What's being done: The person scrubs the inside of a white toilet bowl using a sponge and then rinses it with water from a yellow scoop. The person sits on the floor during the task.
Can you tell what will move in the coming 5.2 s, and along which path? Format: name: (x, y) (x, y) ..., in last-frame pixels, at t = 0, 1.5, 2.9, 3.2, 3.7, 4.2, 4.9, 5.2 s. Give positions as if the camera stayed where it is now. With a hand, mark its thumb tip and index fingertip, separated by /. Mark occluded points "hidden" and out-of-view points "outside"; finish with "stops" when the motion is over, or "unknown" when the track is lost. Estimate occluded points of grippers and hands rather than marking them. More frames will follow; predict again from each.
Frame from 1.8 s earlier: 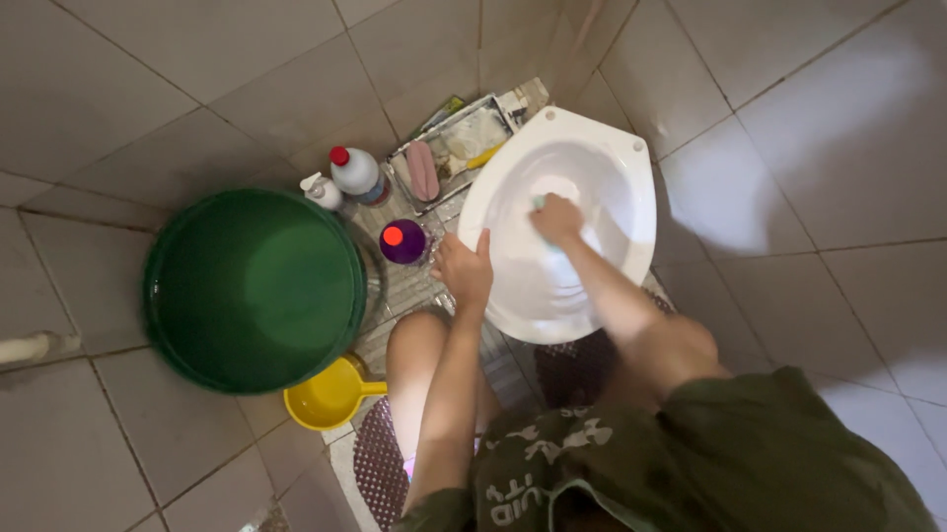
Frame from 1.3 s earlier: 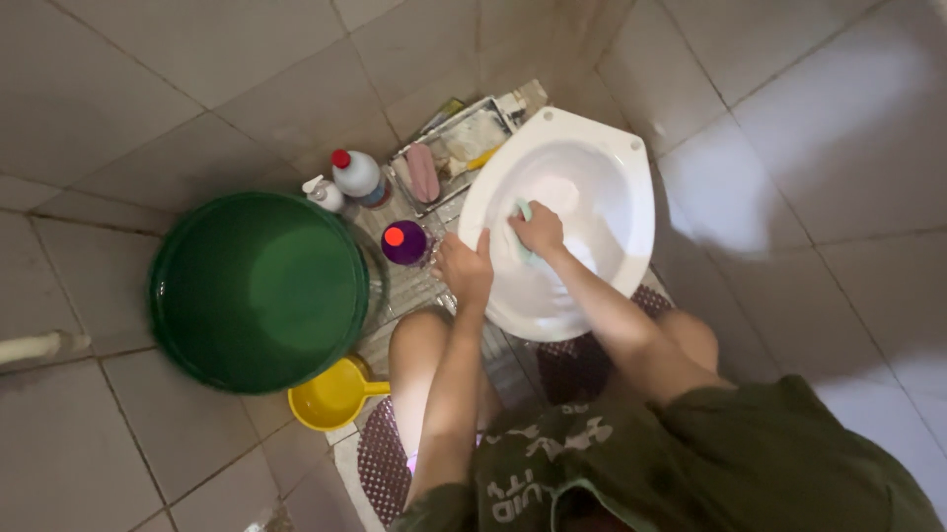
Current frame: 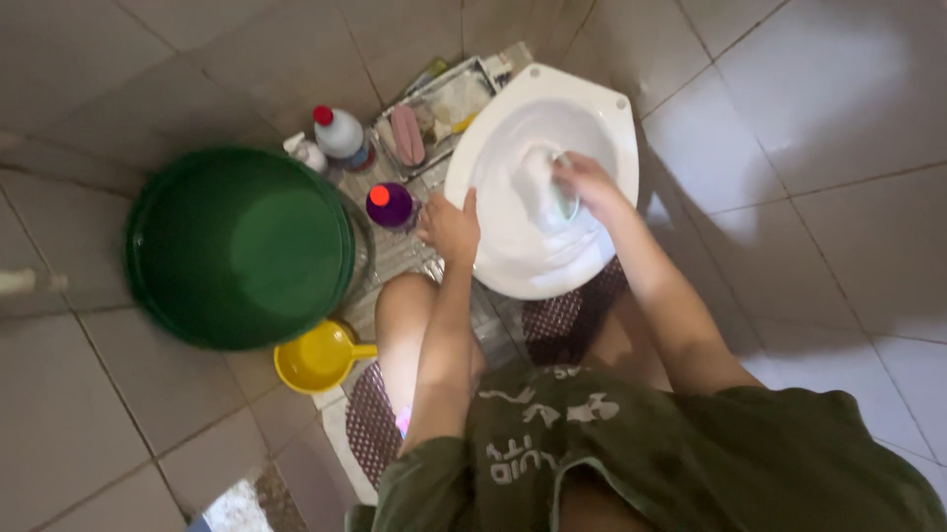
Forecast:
yellow plastic water scoop: (315, 356) (315, 356) (266, 396) (281, 308) (416, 190) (460, 167) (461, 154) (458, 148)
pale green scrub brush: (562, 189) (517, 185) (474, 186) (469, 182) (498, 180) (517, 151) (516, 200) (515, 203)
left hand: (474, 193)/(440, 198) (346, 365)/(350, 366) (315, 441)/(323, 441) (330, 398)/(329, 396) (421, 288)/(405, 275) (459, 249)/(442, 237) (461, 229)/(443, 218) (459, 222)/(439, 214)
right hand: (550, 170)/(552, 173) (526, 177)/(531, 184) (483, 166)/(483, 171) (472, 173)/(472, 176) (498, 159)/(496, 164) (501, 154)/(487, 152) (507, 176)/(507, 188) (517, 171)/(520, 191)

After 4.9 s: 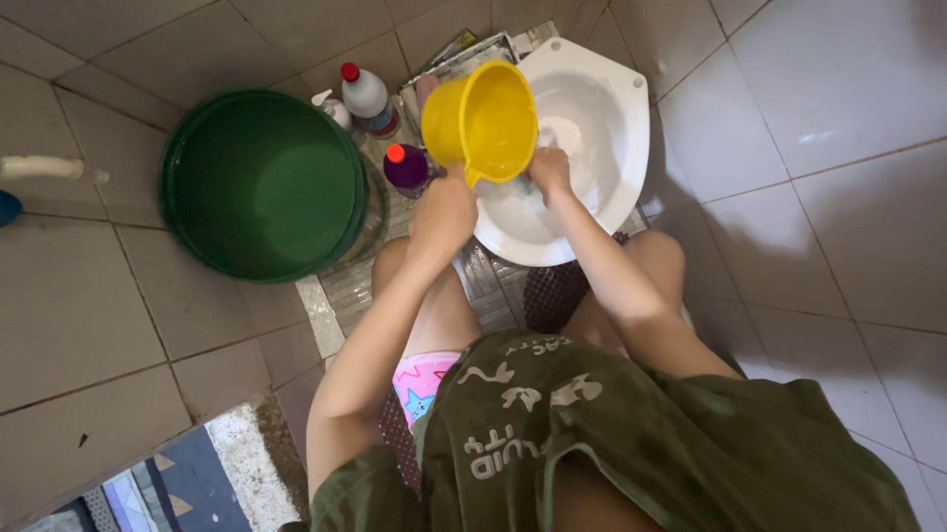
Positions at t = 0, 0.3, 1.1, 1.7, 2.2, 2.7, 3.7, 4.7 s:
yellow plastic water scoop: (482, 123) (482, 116) (487, 106) (499, 83) (462, 63) (216, 170) (451, 105) (473, 79)
pale green scrub brush: (531, 177) (530, 179) (533, 169) (526, 163) (543, 155) (571, 139) (541, 155) (520, 154)
left hand: (474, 190)/(458, 178) (473, 183)/(455, 173) (467, 175)/(461, 164) (474, 168)/(472, 152) (440, 170)/(436, 151) (262, 214)/(256, 220) (442, 187)/(426, 171) (457, 165)/(452, 148)
right hand: (526, 152)/(524, 165) (536, 148)/(537, 168) (538, 143)/(539, 158) (528, 136)/(527, 149) (537, 133)/(539, 149) (560, 145)/(569, 147) (546, 128)/(541, 139) (527, 131)/(525, 146)

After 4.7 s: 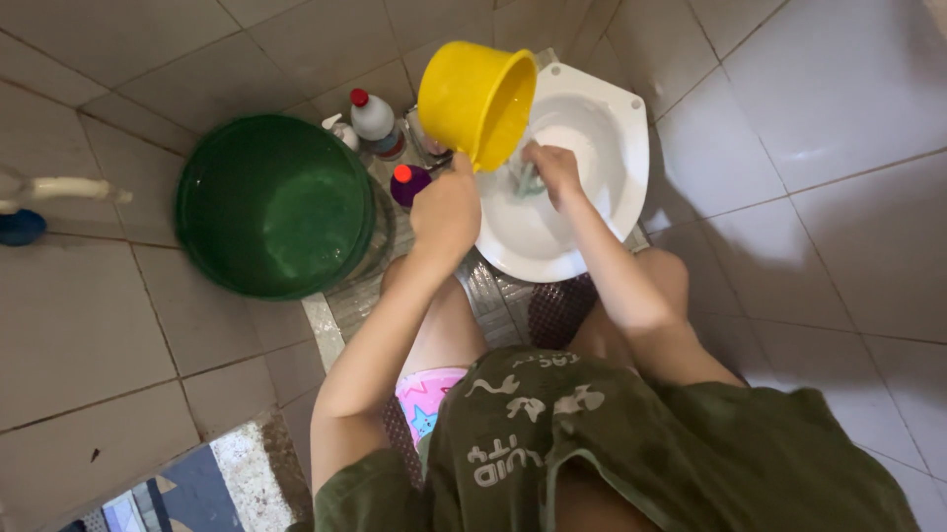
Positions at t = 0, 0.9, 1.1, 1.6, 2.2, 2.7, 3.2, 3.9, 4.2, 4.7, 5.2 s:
yellow plastic water scoop: (476, 103) (420, 65) (317, 99) (246, 224) (291, 190) (399, 124) (450, 114) (300, 102) (274, 156) (304, 132) (263, 179)
pale green scrub brush: (524, 173) (538, 152) (548, 130) (553, 138) (560, 152) (518, 164) (516, 175) (431, 115) (449, 176) hidden hidden
left hand: (463, 185)/(458, 168) (429, 173)/(414, 162) (357, 188)/(339, 180) (290, 282)/(277, 280) (311, 245)/(310, 247) (392, 212)/(375, 193) (448, 189)/(435, 179) (343, 191)/(330, 193) (320, 233)/(309, 229) (354, 197)/(361, 197) (320, 250)/(357, 242)
right hand: (530, 150)/(529, 165) (546, 114)/(543, 123) (577, 90)/(578, 109) (582, 91)/(566, 90) (546, 133)/(563, 148) (521, 134)/(520, 152) (508, 150)/(507, 160) (427, 108)/(434, 106) (420, 128)/(423, 129) (378, 143)/(352, 193) (303, 195)/(307, 200)

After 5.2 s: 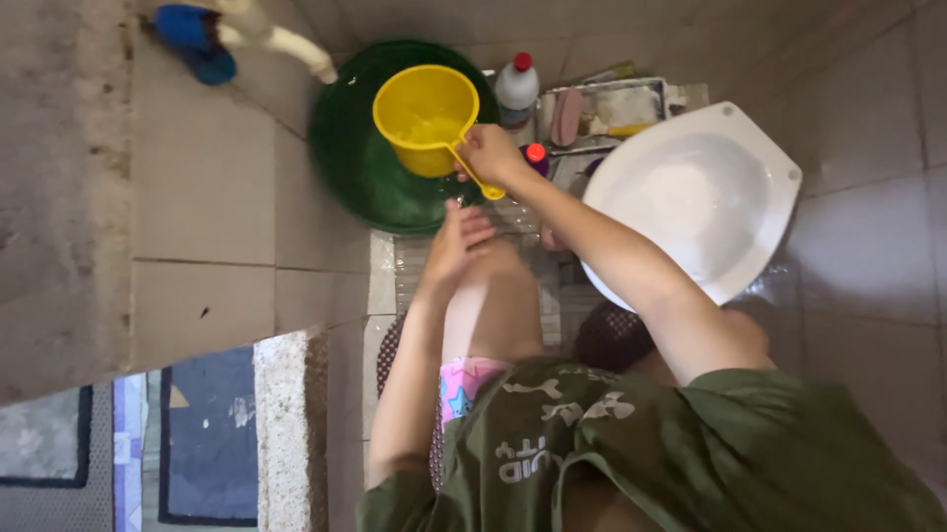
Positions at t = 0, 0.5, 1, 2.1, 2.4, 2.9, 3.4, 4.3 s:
yellow plastic water scoop: (426, 117) (399, 106) (422, 132) (765, 127) (797, 109) (754, 128) (696, 197) (819, 286)
left hand: (450, 202)/(478, 208) (334, 209)/(356, 198) (102, 30)/(125, 1) (654, 122)/(660, 125) (667, 104)/(668, 100) (633, 120)/(607, 90) (612, 204)/(606, 207) (712, 294)/(717, 284)
right hand: (455, 146)/(453, 151) (452, 172)/(451, 157) (447, 173)/(454, 177) (777, 204)/(779, 213) (804, 183)/(802, 185) (774, 202)/(770, 198) (730, 264)/(732, 247) (858, 365)/(860, 343)

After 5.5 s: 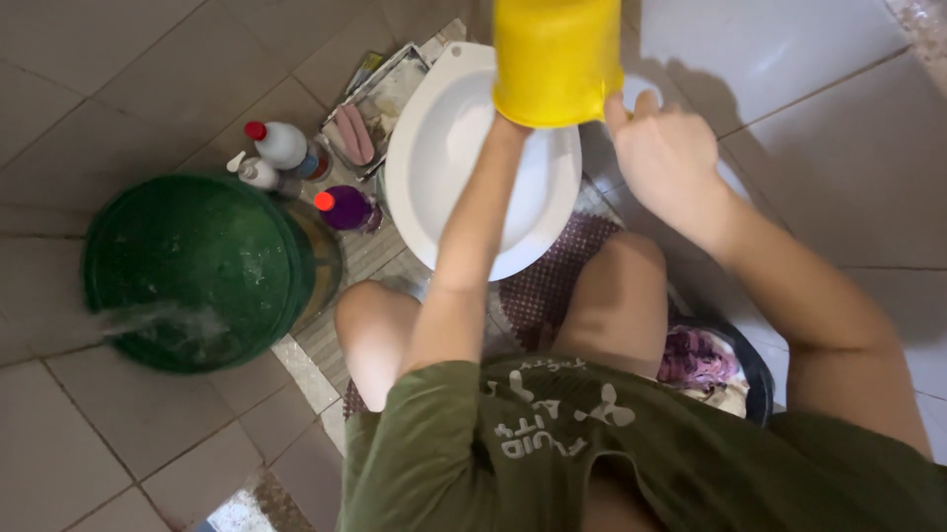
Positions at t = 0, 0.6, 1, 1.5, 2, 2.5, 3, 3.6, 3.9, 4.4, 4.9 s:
yellow plastic water scoop: (556, 59) (320, 84) (140, 273) (198, 272) (258, 181) (327, 87) (361, 28) outside outside outside (472, 44)
left hand: (529, 52)/(548, 36) (379, 135)/(387, 131) (201, 323)/(190, 327) (215, 301)/(219, 302) (277, 230)/(274, 243) (363, 131)/(362, 146) (402, 70)/(401, 90) (476, 48)/(477, 58) (505, 10)/(503, 28) (447, 97)/(458, 94) (454, 96)/(456, 106)
right hand: (635, 136)/(626, 105) (397, 202)/(384, 148) (489, 171)/(480, 136) (463, 167)/(454, 156) (392, 108)/(377, 109) (401, 69)/(395, 70) (437, 6)/(426, 12) outside outside outside (506, 15)/outside

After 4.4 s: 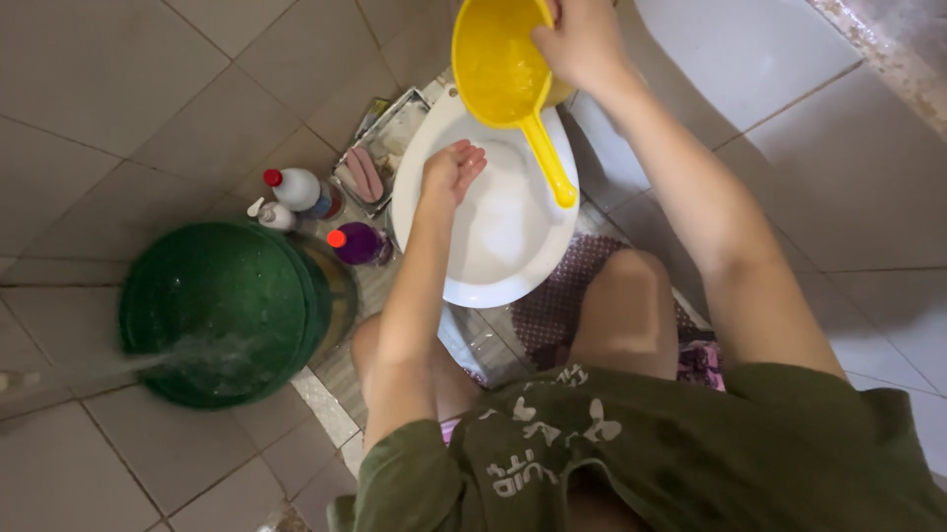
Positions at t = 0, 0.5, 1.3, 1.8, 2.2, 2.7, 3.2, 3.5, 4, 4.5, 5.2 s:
yellow plastic water scoop: (507, 59) (481, 108) (470, 118) (470, 118) (470, 114) (460, 115) (452, 96) (442, 108) (170, 302) (224, 316) (374, 195)
left hand: (459, 148)/(469, 143) (466, 145)/(468, 155) (466, 136)/(473, 137) (464, 139)/(472, 143) (475, 141)/(477, 144) (478, 145)/(478, 147) (493, 152)/(509, 176) (467, 193)/(436, 191) (221, 366)/(204, 361) (259, 351)/(262, 359) (377, 268)/(376, 272)
right hand: (542, 33)/(553, 23) (511, 81)/(516, 62) (499, 89)/(502, 70) (499, 96)/(502, 73) (497, 105)/(497, 80) (491, 131)/(491, 126) (505, 84)/(507, 81) (486, 101)/(495, 100) (511, 161)/(508, 148) (491, 197)/(484, 198) (437, 163)/(429, 160)

